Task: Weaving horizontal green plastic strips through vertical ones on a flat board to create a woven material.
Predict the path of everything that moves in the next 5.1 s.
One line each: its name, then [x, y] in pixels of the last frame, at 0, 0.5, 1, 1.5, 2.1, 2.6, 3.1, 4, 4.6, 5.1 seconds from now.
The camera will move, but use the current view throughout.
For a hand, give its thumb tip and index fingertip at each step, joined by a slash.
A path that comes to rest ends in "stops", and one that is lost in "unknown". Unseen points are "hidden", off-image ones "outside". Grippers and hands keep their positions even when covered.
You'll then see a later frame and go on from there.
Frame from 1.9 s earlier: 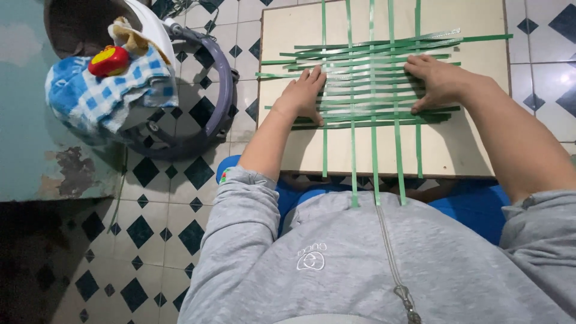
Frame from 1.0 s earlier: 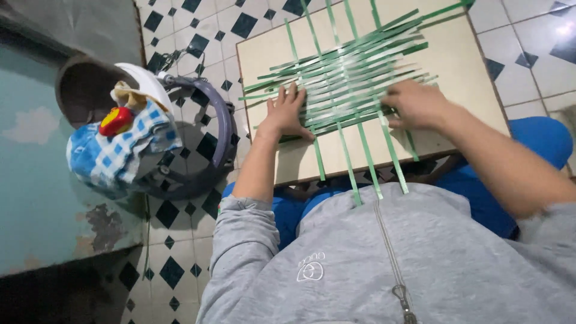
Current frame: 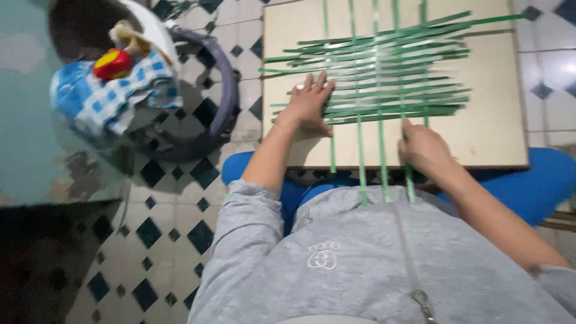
left hand: [331, 137]/[334, 82] [322, 125]/[325, 71] [326, 126]/[333, 73] [327, 127]/[337, 73] [330, 127]/[347, 64] [336, 125]/[353, 61] [338, 128]/[350, 64] [346, 61]/[335, 39] [304, 81]/[293, 80] [310, 96]/[317, 82]
right hand: [400, 140]/[405, 129] [426, 124]/[424, 84] [422, 129]/[409, 67] [425, 127]/[410, 64] [422, 129]/[409, 66] [422, 128]/[410, 65] [423, 125]/[416, 61] [419, 60]/[423, 35] [428, 82]/[435, 67] [429, 89]/[432, 77]

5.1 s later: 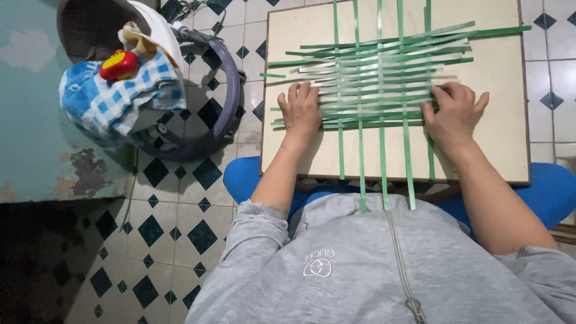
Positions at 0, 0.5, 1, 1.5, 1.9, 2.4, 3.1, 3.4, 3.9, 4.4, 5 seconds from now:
left hand: [308, 105]/[316, 92] [316, 103]/[308, 95] [314, 106]/[307, 91] [314, 105]/[306, 94] [311, 105]/[309, 91] [315, 105]/[309, 90] [411, 111]/[403, 77] [412, 115]/[407, 79] [419, 119]/[415, 81] [414, 117]/[411, 84] [417, 117]/[423, 79]
right hand: [428, 102]/[432, 91] [430, 105]/[430, 90] [429, 106]/[430, 91] [426, 104]/[434, 86] [425, 105]/[432, 88] [425, 105]/[433, 85] [420, 101]/[431, 81] [417, 102]/[423, 83] [424, 102]/[436, 78] [422, 101]/[432, 81] [421, 100]/[431, 80]

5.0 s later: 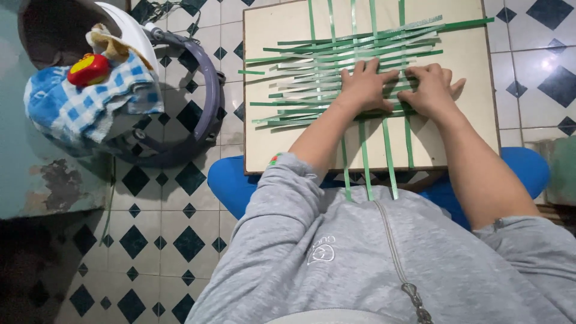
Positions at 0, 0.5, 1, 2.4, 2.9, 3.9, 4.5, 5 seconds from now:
left hand: [394, 109]/[398, 72] [259, 80]/[266, 81] [320, 85]/[324, 86] [386, 76]/[389, 75] [386, 72]/[394, 76] [389, 76]/[398, 75] [395, 77]/[400, 78] [385, 75]/[387, 77]

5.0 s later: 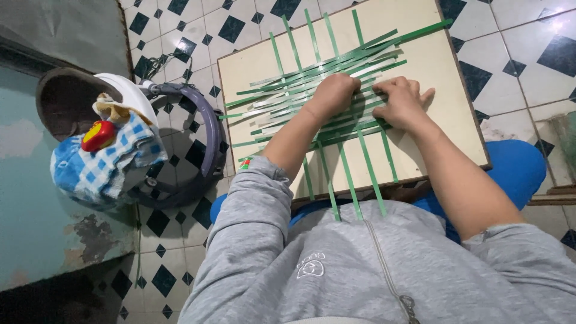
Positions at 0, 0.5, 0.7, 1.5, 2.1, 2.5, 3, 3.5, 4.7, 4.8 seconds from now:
woven mat of green plastic strips: [328, 101] [328, 102] [328, 102] [327, 99] [325, 101] [325, 102] [324, 103] [324, 104] [319, 106] [314, 102]
left hand: [352, 93]/[355, 95] [356, 90]/[360, 91] [359, 89]/[362, 86] [332, 89]/[348, 79] [263, 122]/[255, 121] [273, 131]/[270, 129] [271, 132]/[270, 121] [271, 133]/[273, 121] [309, 172]/[304, 164] [304, 167]/[301, 163]
right hand: [371, 112]/[376, 91] [374, 115]/[375, 90] [371, 114]/[373, 89] [381, 109]/[381, 91] [372, 107]/[378, 86] [371, 109]/[377, 87] [368, 110]/[380, 81] [365, 111]/[375, 85] [378, 161]/[381, 145] [377, 157]/[380, 140]

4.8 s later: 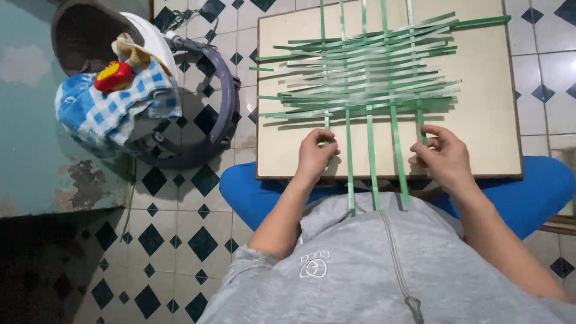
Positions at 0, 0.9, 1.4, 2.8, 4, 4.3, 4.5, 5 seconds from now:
woven mat of green plastic strips: [367, 76] [364, 75] [363, 76] [358, 87] [366, 80] [364, 81] [366, 78] [366, 76]
left hand: [335, 143]/[333, 139] [369, 100]/[358, 74] [368, 97]/[358, 72] [370, 139]/[379, 159] [335, 138]/[323, 123] [350, 131]/[356, 98] [344, 122]/[359, 83] [337, 115]/[355, 89]
right hand: [414, 146]/[420, 129] [370, 52]/[365, 44] [346, 44]/[345, 39] [371, 148]/[367, 137] [412, 141]/[423, 123] [402, 128]/[400, 108] [394, 125]/[382, 81] [395, 116]/[385, 84]

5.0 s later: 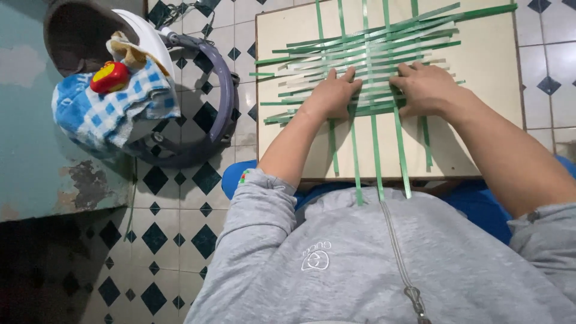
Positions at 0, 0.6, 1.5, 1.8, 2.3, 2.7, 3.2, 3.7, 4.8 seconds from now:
woven mat of green plastic strips: [370, 73] [370, 77] [374, 76] [375, 74] [376, 74] [374, 68] [374, 68] [367, 58] [364, 62]
left hand: [341, 114]/[358, 87] [316, 152]/[304, 136] [294, 253]/[291, 257] [305, 244]/[301, 246] [301, 226]/[298, 234] [301, 263]/[312, 246] [311, 286]/[312, 275] [328, 242]/[318, 226] [276, 262]/[277, 256]
right hand: [400, 115]/[390, 81] [417, 152]/[425, 138] [445, 136]/[452, 122] [444, 132]/[450, 120] [469, 134]/[471, 121] [329, 265]/[309, 244] [412, 111]/[411, 97] [423, 112]/[428, 87] [364, 120]/[358, 87]

